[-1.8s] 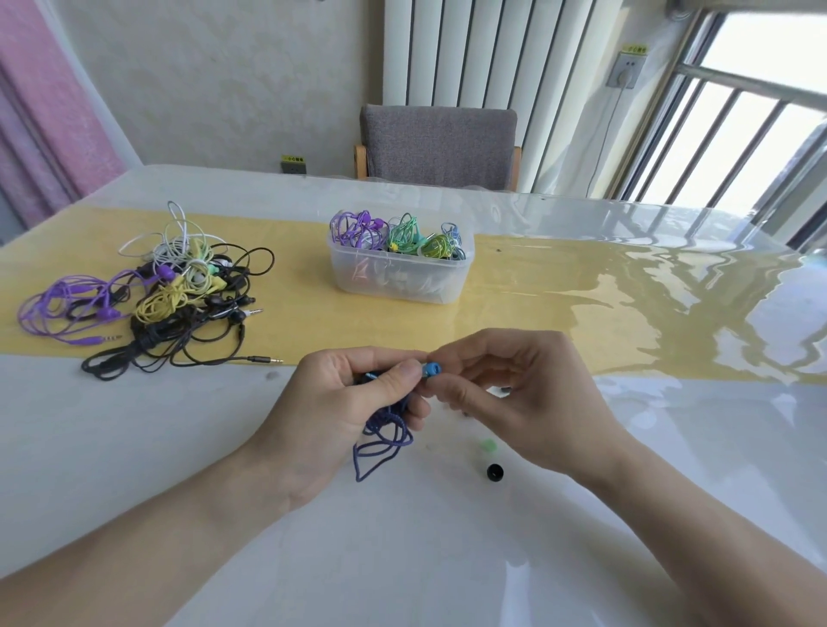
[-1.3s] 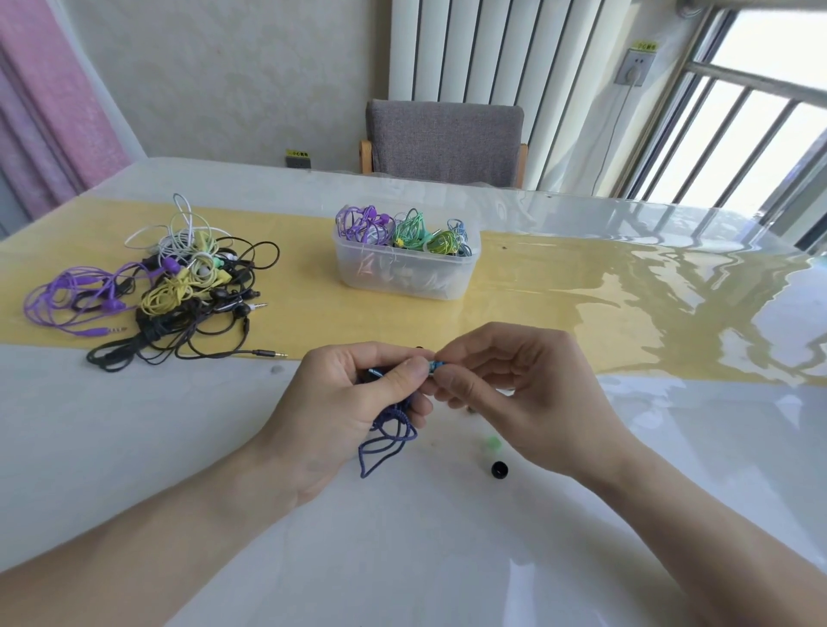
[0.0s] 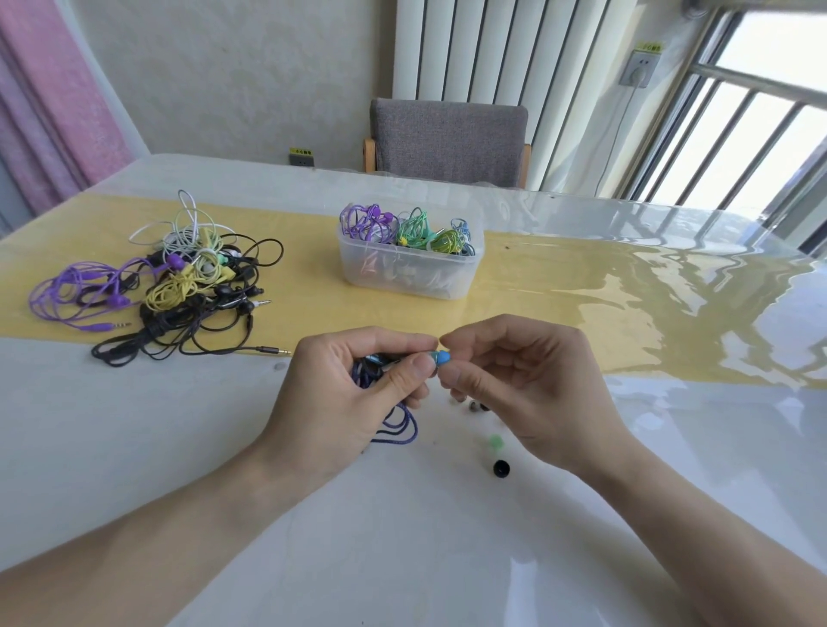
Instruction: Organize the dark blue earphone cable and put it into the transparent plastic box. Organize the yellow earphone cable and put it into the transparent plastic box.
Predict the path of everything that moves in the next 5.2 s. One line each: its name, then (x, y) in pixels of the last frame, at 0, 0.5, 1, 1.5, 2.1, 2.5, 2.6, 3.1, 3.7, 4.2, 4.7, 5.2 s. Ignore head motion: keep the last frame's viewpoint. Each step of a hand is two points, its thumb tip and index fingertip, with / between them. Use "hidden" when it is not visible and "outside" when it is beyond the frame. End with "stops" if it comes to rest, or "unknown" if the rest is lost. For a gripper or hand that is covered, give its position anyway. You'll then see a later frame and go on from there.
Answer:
dark blue earphones: (388, 401) (383, 398) (384, 383) (396, 380) (423, 186) (427, 231) (425, 230) (432, 226) (442, 221) stops
yellow earphones: (174, 288) (174, 288) (174, 288) (174, 288) (187, 276) (196, 267) (201, 278) (146, 198) (366, 316) (403, 392) (389, 395) (397, 416)
left hand: (430, 362)/(436, 344) (429, 367)/(435, 342) (388, 328)/(421, 323) (372, 286)/(422, 313) (286, 218)/(295, 208) (218, 288)/(214, 248) (220, 307)/(216, 259) (186, 193)/(159, 191) (383, 284)/(377, 295) (427, 369)/(431, 341) (404, 344)/(413, 355) (422, 359)/(428, 371)
right hand: (445, 373)/(446, 358) (450, 361)/(443, 364) (430, 390)/(425, 324) (402, 381)/(381, 341) (444, 184)/(431, 182) (449, 228)/(432, 228) (453, 225)/(431, 224) (359, 161)/(344, 144) (390, 318)/(389, 314) (434, 343)/(429, 362) (409, 371)/(415, 352) (421, 365)/(420, 357)

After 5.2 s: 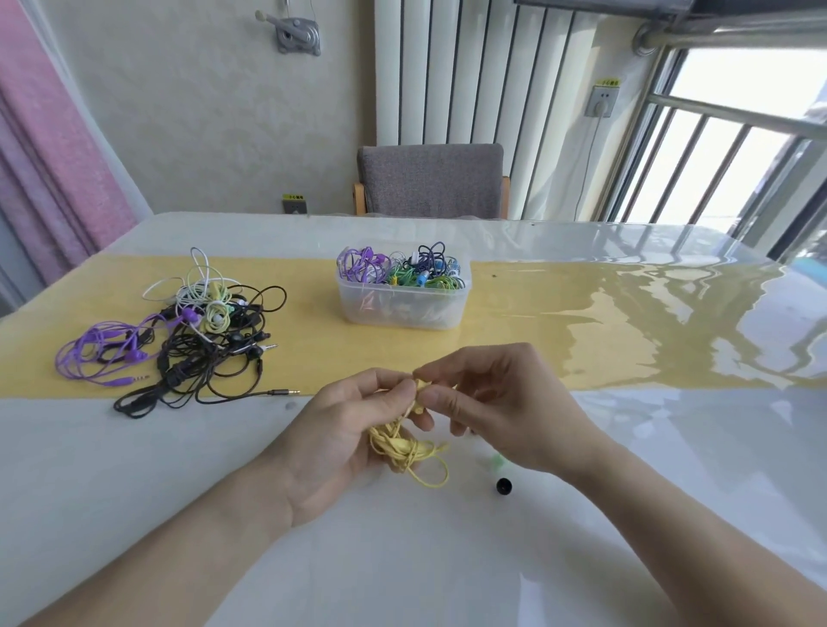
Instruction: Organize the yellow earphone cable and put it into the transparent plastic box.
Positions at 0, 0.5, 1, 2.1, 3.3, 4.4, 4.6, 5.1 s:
yellow earphones: (403, 443) (394, 446) (380, 448) (393, 435) (383, 445) (375, 442) (365, 447) (386, 444)
white ear tip: (520, 388) (520, 388) (513, 386) (420, 384) (406, 396) (403, 400) (405, 400) (410, 400)
left hand: (422, 389)/(428, 399) (417, 391)/(419, 404) (409, 393)/(430, 406) (407, 381)/(415, 378) (398, 382)/(398, 391) (403, 390)/(400, 410) (402, 397)/(390, 414) (408, 388)/(402, 399)
right hand: (422, 395)/(420, 388) (489, 350)/(480, 348) (517, 384)/(511, 381) (413, 409)/(421, 388) (414, 401)/(405, 393) (412, 397)/(407, 389) (416, 395)/(402, 389) (413, 407)/(405, 397)

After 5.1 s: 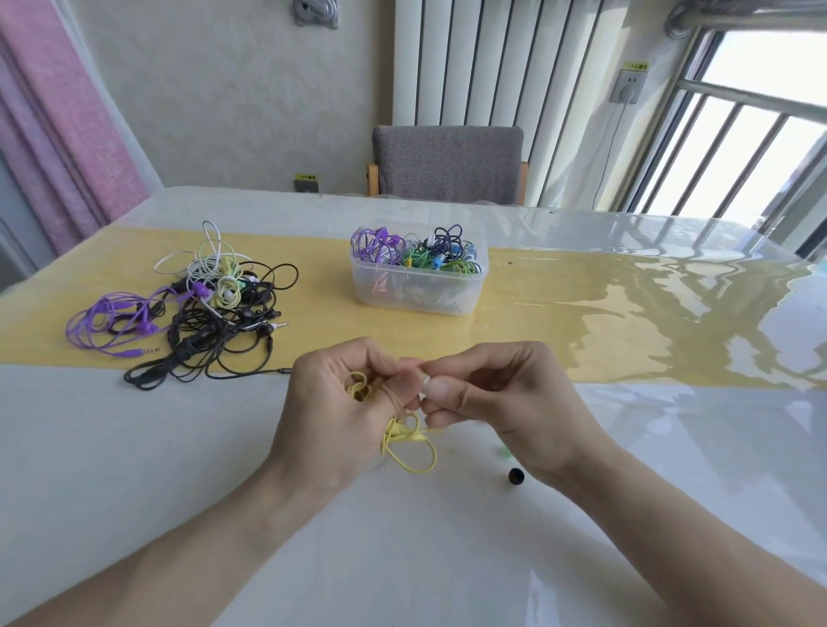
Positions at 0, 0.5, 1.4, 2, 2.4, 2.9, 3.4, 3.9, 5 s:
yellow earphones: (402, 428) (402, 421) (405, 423) (409, 422) (403, 426) (400, 427) (409, 412) (414, 412) (401, 370)
white ear tip: (426, 384) (431, 360) (432, 357) (433, 357) (434, 361) (431, 369) (433, 365) (436, 361) (387, 341)
left hand: (424, 371)/(417, 383) (427, 366)/(431, 359) (429, 361)/(442, 371) (428, 368)/(432, 357) (431, 370)/(441, 379) (429, 369)/(440, 392) (422, 359)/(429, 366) (421, 361)/(427, 346) (381, 331)/(406, 334)
right hand: (429, 391)/(421, 381) (435, 369)/(432, 372) (428, 374)/(427, 365) (437, 369)/(431, 370) (443, 376)/(425, 368) (436, 378)/(430, 372) (439, 369)/(435, 355) (435, 372)/(434, 363) (409, 429)/(423, 360)

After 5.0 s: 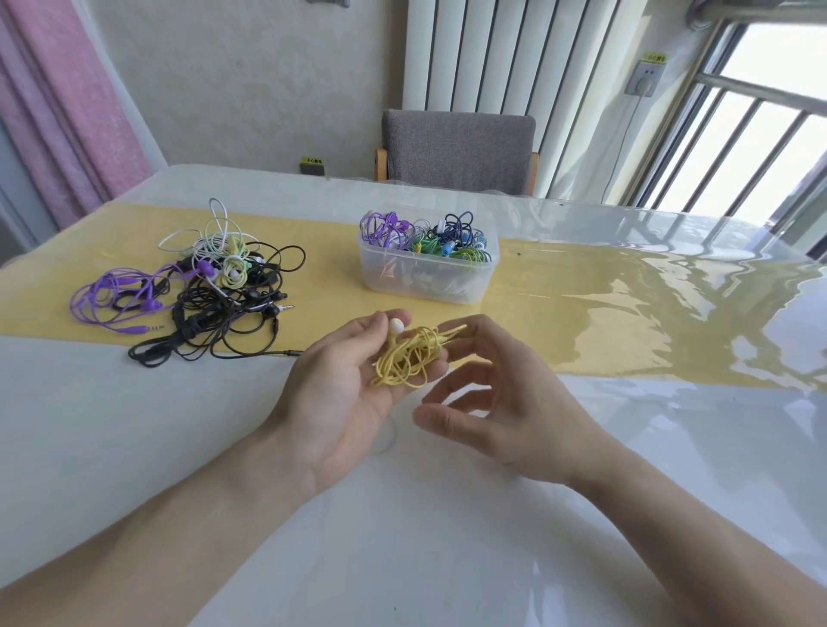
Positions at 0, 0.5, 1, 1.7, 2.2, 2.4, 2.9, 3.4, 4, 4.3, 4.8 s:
yellow earphones: (410, 356) (411, 351) (438, 371) (426, 414) (411, 391) (393, 409) (405, 429) (411, 424) (414, 429) (416, 434) (417, 439)
white ear tip: (397, 326) (405, 338) (413, 349) hidden hidden hidden (416, 391) (420, 390) (420, 396) stops
white ear tip: hidden hidden hidden hidden (511, 350) (511, 348) (481, 328) (449, 356) (452, 363) (445, 370) (441, 372)
left hand: (391, 315)/(415, 319) (391, 329)/(419, 323) (412, 342)/(435, 339) (445, 386)/(460, 367) (412, 329)/(420, 325) (431, 340)/(433, 330) (436, 366)/(455, 362) (435, 362)/(453, 350) (441, 368)/(458, 360) (438, 376)/(452, 368) (436, 372)/(446, 362)
right hand: (416, 415)/(432, 346) (447, 365)/(448, 363) (452, 372)/(429, 354) (482, 411)/(444, 348) (531, 325)/(518, 320) (520, 344)/(509, 338) (486, 332)/(488, 342) (449, 370)/(451, 367) (459, 377)/(456, 371) (448, 381)/(448, 378) (444, 377)/(443, 378)

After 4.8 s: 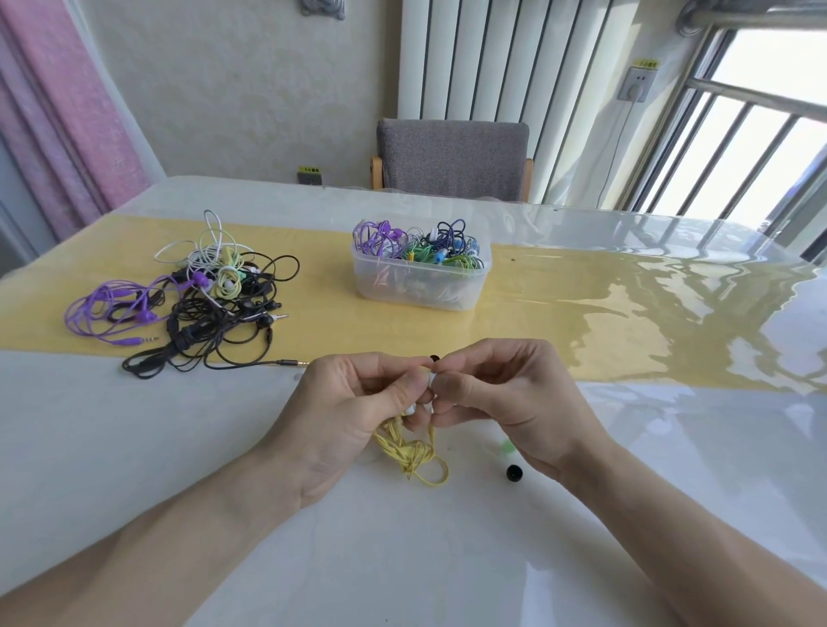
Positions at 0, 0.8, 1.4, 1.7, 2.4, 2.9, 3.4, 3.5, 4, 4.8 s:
yellow earphones: (408, 447) (411, 451) (406, 448) (407, 448) (423, 448) (424, 440) (421, 449) (420, 449) (416, 445) (418, 437)
white ear tip: (432, 380) (423, 378) (421, 371) (422, 368) (417, 362) (413, 357) (413, 363) (417, 361) (428, 362) (410, 346)
left hand: (426, 380)/(438, 370) (422, 381)/(433, 388) (417, 368)/(426, 362) (417, 363)/(424, 351) (431, 374)/(446, 355) (419, 364)/(440, 365) (419, 367)/(436, 375) (417, 365)/(435, 370) (414, 355)/(433, 345) (421, 363)/(428, 342)
right hand: (435, 385)/(433, 385) (432, 384)/(423, 380) (432, 370)/(423, 374) (429, 362)/(422, 370) (426, 353)/(435, 366) (420, 363)/(427, 364) (421, 366)/(427, 369) (423, 364)/(423, 362) (425, 373)/(423, 360) (437, 361)/(437, 366)

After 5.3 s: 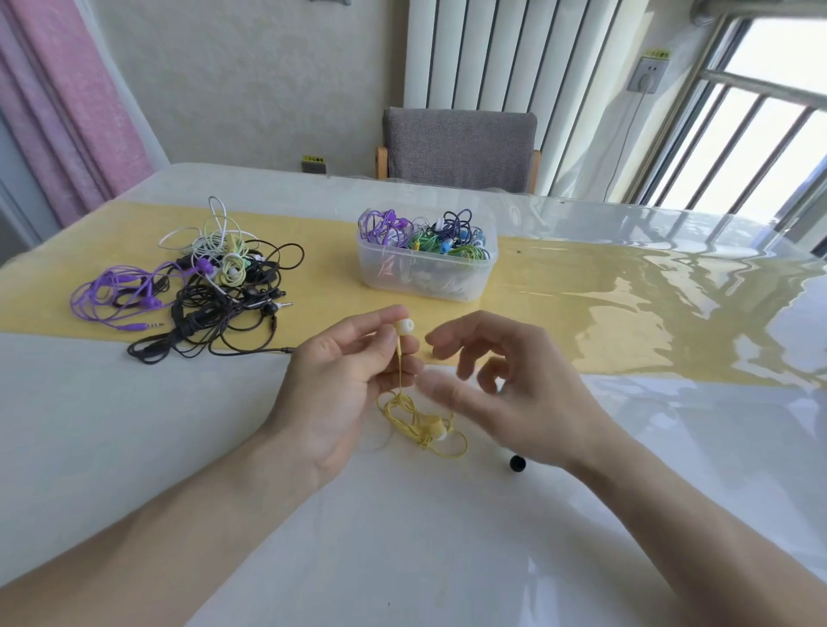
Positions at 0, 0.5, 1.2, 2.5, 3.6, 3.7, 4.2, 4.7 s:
yellow earphones: (420, 423) (400, 383) (425, 333) (389, 235) hidden hidden hidden hidden
white ear tip: (406, 326) (382, 325) (416, 305) hidden hidden hidden hidden hidden
pale green earphones: (233, 262) (233, 262) (233, 262) (227, 258) (304, 207) (322, 201) (382, 209) (375, 212)
left hand: (394, 333)/(412, 316) (375, 331)/(391, 322) (401, 304)/(423, 336) (239, 271)/(242, 250) (260, 165)/(290, 195) (298, 203)/(309, 199) (291, 245)/(301, 251) (297, 211)/(352, 261)
right hand: (422, 377)/(431, 350) (420, 405)/(421, 385) (422, 328)/(399, 304) (410, 195)/(385, 193) (305, 198)/(312, 210) (323, 201)/(325, 207) (408, 194)/(406, 200) (405, 196)/(404, 211)

